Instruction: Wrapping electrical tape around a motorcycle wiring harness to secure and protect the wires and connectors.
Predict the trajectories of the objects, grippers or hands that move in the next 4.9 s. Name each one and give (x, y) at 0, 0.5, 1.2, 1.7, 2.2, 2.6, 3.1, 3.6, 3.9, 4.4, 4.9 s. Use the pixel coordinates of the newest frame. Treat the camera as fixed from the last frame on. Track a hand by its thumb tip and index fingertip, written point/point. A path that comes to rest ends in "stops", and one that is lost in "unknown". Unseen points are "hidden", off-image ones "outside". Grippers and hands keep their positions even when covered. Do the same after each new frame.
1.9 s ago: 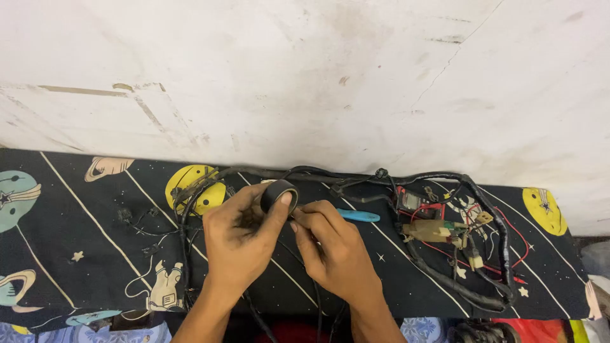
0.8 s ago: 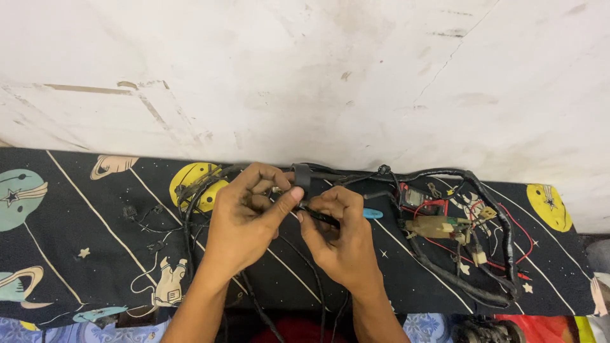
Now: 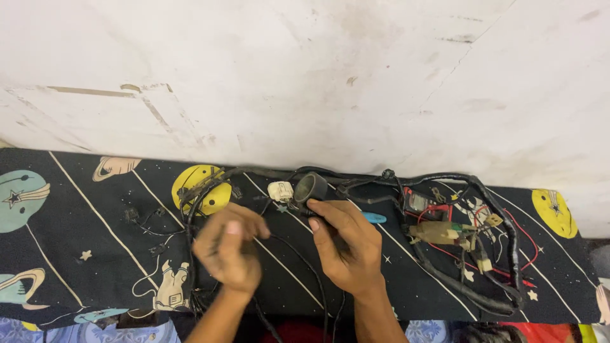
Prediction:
black electrical tape roll: (310, 189) (303, 196) (304, 188) (304, 197) (295, 207) (293, 211) (296, 213) (320, 219) (328, 231) (331, 205) (314, 197)
motorcycle wiring harness: (305, 211) (307, 214) (308, 208) (306, 206) (305, 200) (306, 197) (307, 196) (313, 197) (311, 206) (304, 206) (303, 211)
left hand: (237, 224)/(253, 240) (289, 208)/(276, 177) (294, 219)/(271, 169) (299, 222)/(288, 177) (295, 221)/(287, 190) (287, 218)/(287, 203) (301, 234)/(290, 203) (288, 218)/(305, 187) (303, 221)/(312, 208) (289, 215)/(300, 204) (288, 215)/(297, 207)
right hand: (315, 222)/(314, 207) (318, 222)/(315, 205) (313, 219)/(315, 202) (312, 217)/(315, 206) (312, 207)/(314, 201) (311, 204)/(315, 207) (316, 212)/(311, 206) (305, 238)/(329, 198) (316, 253)/(329, 205) (333, 226)/(333, 186) (331, 209)/(331, 191)

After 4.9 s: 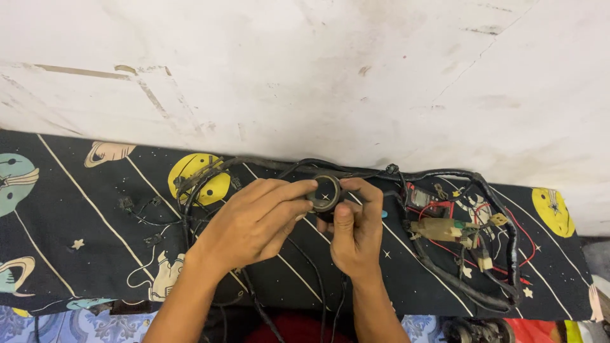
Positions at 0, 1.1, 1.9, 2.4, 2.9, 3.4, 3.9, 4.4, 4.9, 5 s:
black electrical tape roll: (325, 194) hidden (285, 217) (295, 231) (297, 236) (285, 215) (289, 195) (287, 188) (277, 219) (278, 223)
motorcycle wiring harness: (313, 209) (302, 204) (303, 204) (316, 211) (317, 219) (309, 227) (302, 218) (291, 217) (296, 218) (297, 219)
left hand: (297, 212)/(307, 204) (287, 207)/(293, 197) (291, 195)/(295, 191) (286, 215)/(312, 206) (286, 219)/(297, 213) (266, 214)/(292, 205) (288, 197)/(296, 172) (280, 195)/(274, 175) (278, 198)/(262, 186) (282, 200)/(268, 188)
right hand: (343, 208)/(342, 189) (305, 210)/(305, 204) (306, 212)/(300, 197) (313, 221)/(303, 222) (309, 221)/(307, 236) (304, 230)/(294, 227) (296, 237)/(298, 227) (296, 222)/(286, 197) (290, 229)/(284, 192) (293, 222)/(284, 194)

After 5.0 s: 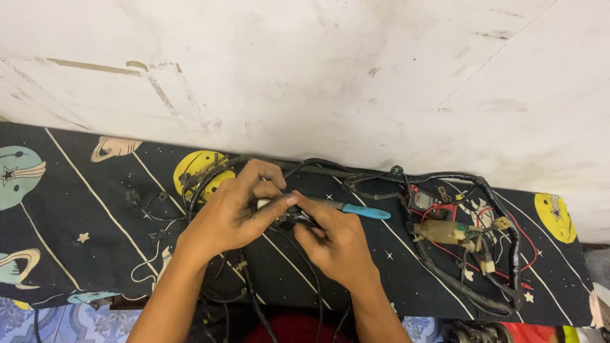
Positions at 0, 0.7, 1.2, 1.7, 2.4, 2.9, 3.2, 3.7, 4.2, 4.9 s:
black electrical tape roll: (287, 222) (298, 232) (301, 244) (321, 227) (345, 201) (352, 202) (344, 203) (351, 201) (343, 196) (337, 186)
motorcycle wiring harness: (305, 218) (315, 221) (317, 226) (307, 212) (323, 201) (329, 200) (322, 195) (325, 195) (318, 187) (312, 185)
left hand: (292, 199)/(278, 188) (298, 219)/(312, 213) (293, 225)/(316, 205) (305, 229)/(309, 209) (328, 236)/(294, 166) (315, 210)/(322, 203) (315, 208)/(323, 199) (320, 208)/(321, 190) (325, 193)/(324, 183) (328, 190)/(317, 170)
right hand: (301, 222)/(293, 194) (299, 230)/(309, 181) (289, 243)/(304, 192) (315, 219)/(319, 193) (342, 191)/(340, 186) (352, 189)/(353, 180) (344, 192)/(349, 178) (356, 190)/(358, 180) (342, 187)/(358, 181) (344, 182)/(353, 173)

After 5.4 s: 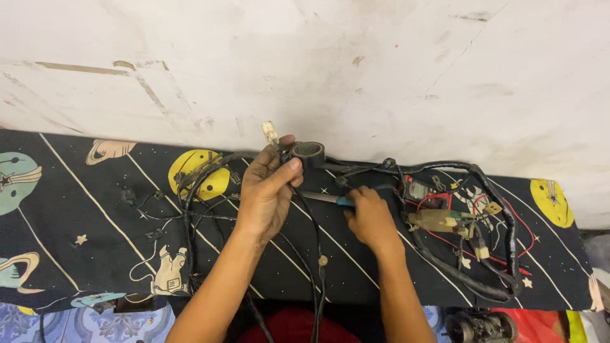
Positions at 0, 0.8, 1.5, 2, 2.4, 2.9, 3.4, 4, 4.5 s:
black electrical tape roll: (308, 154) (294, 161) (274, 173) (277, 163) (275, 156) (277, 149) (282, 147) (278, 147) (275, 140)
motorcycle wiring harness: (291, 176) (275, 188) (282, 203) (279, 209) (287, 200) (288, 198) (291, 195) (291, 195) (284, 201)
blue-handled knife: (339, 200) (346, 212) (324, 198) (320, 205) (333, 222) (318, 225) (323, 220) (316, 210) (322, 199)
left hand: (302, 161)/(293, 138) (294, 172)/(249, 118) (266, 193)/(267, 140) (262, 166)/(266, 172) (266, 158)/(269, 163) (276, 148)/(275, 153) (284, 146)/(284, 152) (281, 145)/(281, 157) (273, 144)/(274, 147)
right hand: (348, 213)/(348, 200) (359, 225)/(359, 216) (295, 219)/(314, 225) (293, 227)/(309, 236) (331, 237)/(330, 222) (320, 247)/(321, 231) (324, 238)/(327, 223) (316, 225)/(318, 210) (329, 204)/(330, 208)

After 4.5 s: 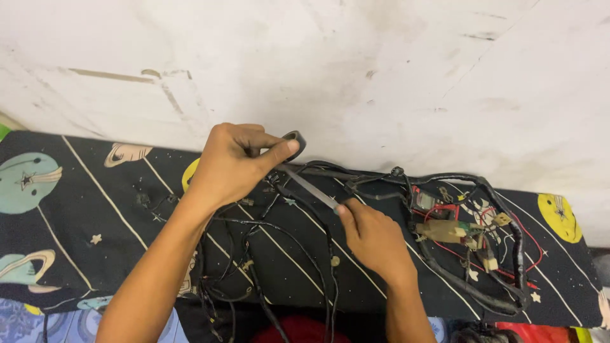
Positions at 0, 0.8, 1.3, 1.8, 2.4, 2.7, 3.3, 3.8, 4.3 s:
black electrical tape roll: (293, 145) (332, 171) (341, 202) stops
motorcycle wiring harness: (300, 202) (313, 203) (307, 200) (341, 216) (330, 224) (331, 225) (339, 221) (341, 218) (331, 212)
left hand: (292, 148)/(292, 151) (317, 166)/(311, 146) (249, 144)/(294, 147) (253, 194)/(305, 133) (317, 225)/(338, 214) (321, 220)/(331, 212) (329, 224)/(343, 209) (344, 232)/(353, 193) (336, 223)/(339, 211)
right hand: (340, 209)/(340, 213) (343, 182)/(340, 165) (347, 215)/(342, 205) (348, 230)/(345, 220) (339, 238)/(338, 224) (339, 240)/(338, 224) (344, 234)/(342, 225) (350, 228)/(339, 220) (348, 226)/(331, 236)

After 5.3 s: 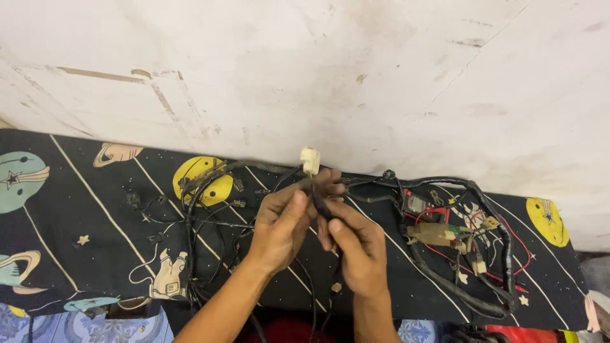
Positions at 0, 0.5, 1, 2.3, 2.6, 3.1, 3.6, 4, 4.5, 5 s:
motorcycle wiring harness: (321, 207) (305, 186) (312, 197) (327, 188) (337, 187) (327, 193) (342, 226) (338, 215) (305, 168) (300, 166)
left hand: (303, 196)/(327, 175) (272, 156)/(286, 142) (290, 170)/(303, 149) (294, 140)/(292, 115) (281, 108)/(274, 78) (299, 198)/(261, 130) (300, 243)/(306, 223) (289, 256)/(285, 225) (261, 206)/(256, 222) (245, 214)/(240, 202)
right hand: (326, 218)/(313, 204) (328, 215)/(321, 218) (324, 221)/(318, 228) (329, 252)/(322, 243) (345, 237)/(337, 229) (358, 214)/(330, 215) (371, 226)/(349, 195) (425, 224)/(416, 172) (393, 198)/(404, 145) (332, 178)/(330, 166)

